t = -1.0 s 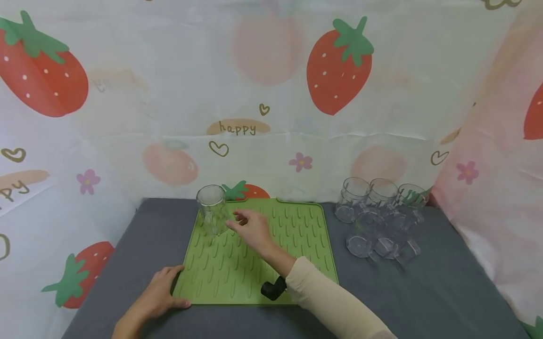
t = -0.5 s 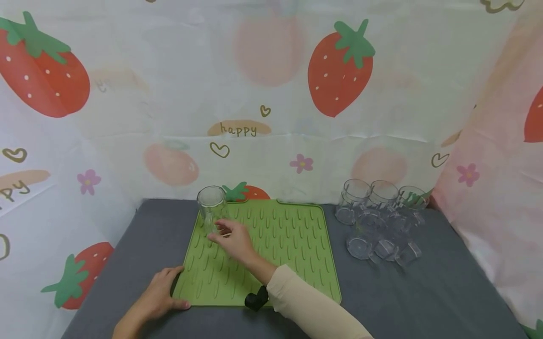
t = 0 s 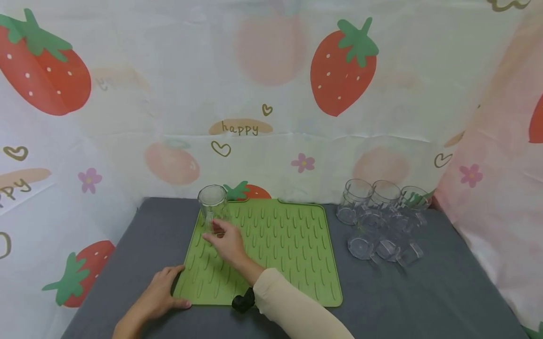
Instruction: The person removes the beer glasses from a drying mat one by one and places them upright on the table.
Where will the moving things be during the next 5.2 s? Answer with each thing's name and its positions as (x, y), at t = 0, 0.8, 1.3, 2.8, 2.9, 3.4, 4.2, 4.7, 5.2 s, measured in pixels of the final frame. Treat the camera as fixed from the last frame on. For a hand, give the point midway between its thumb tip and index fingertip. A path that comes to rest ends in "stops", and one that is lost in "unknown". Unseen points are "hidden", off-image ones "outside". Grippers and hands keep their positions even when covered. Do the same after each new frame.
clear beer mug with handle: (215, 209) (216, 208) (218, 210) (227, 217) (230, 219) (244, 221) (277, 225) (291, 228) (295, 230)
right hand: (208, 223) (208, 222) (217, 221) (238, 221) (242, 221) (257, 223) (291, 229) (306, 236) (308, 238)

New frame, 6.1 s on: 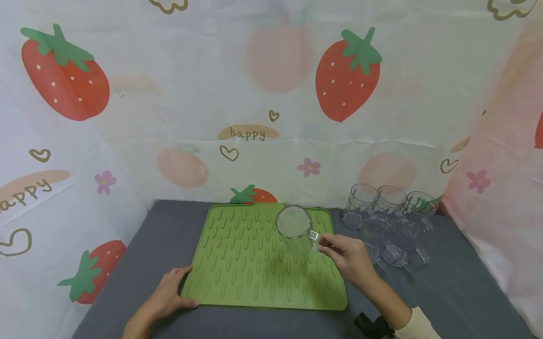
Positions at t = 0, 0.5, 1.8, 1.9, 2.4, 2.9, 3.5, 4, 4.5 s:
clear beer mug with handle: (296, 231) (290, 227) (286, 231) (286, 231) (285, 231) (284, 232) (280, 234) (278, 235) (277, 237)
left hand: (198, 277) (199, 277) (199, 277) (200, 274) (212, 247) (231, 225) (258, 216) (270, 216) (272, 221)
right hand: (312, 240) (310, 239) (306, 239) (306, 239) (305, 240) (303, 241) (300, 241) (298, 242) (298, 245)

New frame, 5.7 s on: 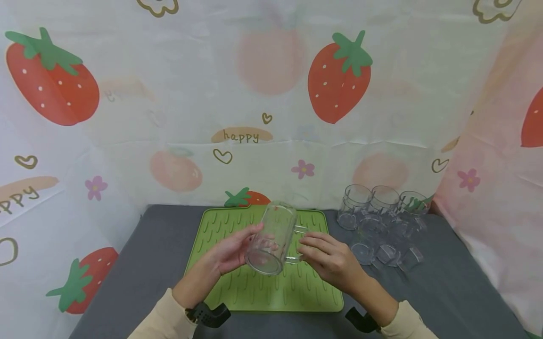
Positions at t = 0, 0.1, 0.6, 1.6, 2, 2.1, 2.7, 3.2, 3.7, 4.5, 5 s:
clear beer mug with handle: (272, 238) (272, 238) (270, 237) (266, 241) (265, 244) (265, 245) (269, 251) (272, 254) (272, 254) (276, 253) (293, 241)
left hand: (264, 225) (264, 225) (263, 229) (259, 231) (258, 233) (258, 234) (261, 242) (263, 246) (264, 246) (266, 245) (255, 243)
right hand: (294, 248) (294, 248) (290, 252) (293, 241) (296, 236) (297, 235) (297, 235) (294, 242) (295, 243) (302, 243) (318, 234)

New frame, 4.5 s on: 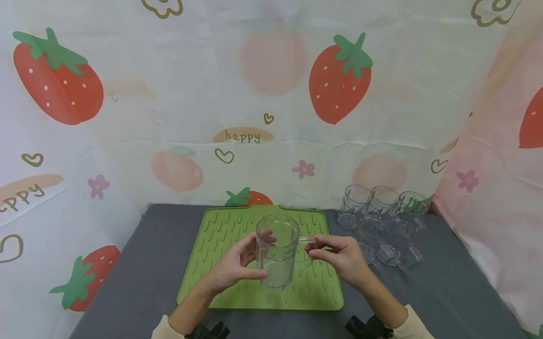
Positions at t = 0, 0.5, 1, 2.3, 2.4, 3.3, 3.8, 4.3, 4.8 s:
clear beer mug with handle: (277, 251) (294, 240) (314, 226) (382, 203) (386, 202) (417, 203) (438, 205) (452, 211) (464, 220)
left hand: (267, 243) (256, 241) (236, 243) (203, 258) (201, 259) (194, 271) (192, 279) stops
right hand: (303, 241) (319, 233) (339, 224) (399, 213) (402, 213) (430, 216) (450, 219) (463, 225) (471, 237)

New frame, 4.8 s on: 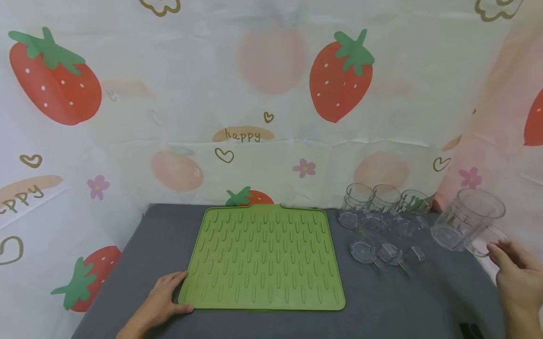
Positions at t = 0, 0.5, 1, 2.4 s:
clear beer mug with handle: (467, 219) (453, 232) (438, 241) hidden
right hand: (474, 236) (461, 245) (445, 251) unknown

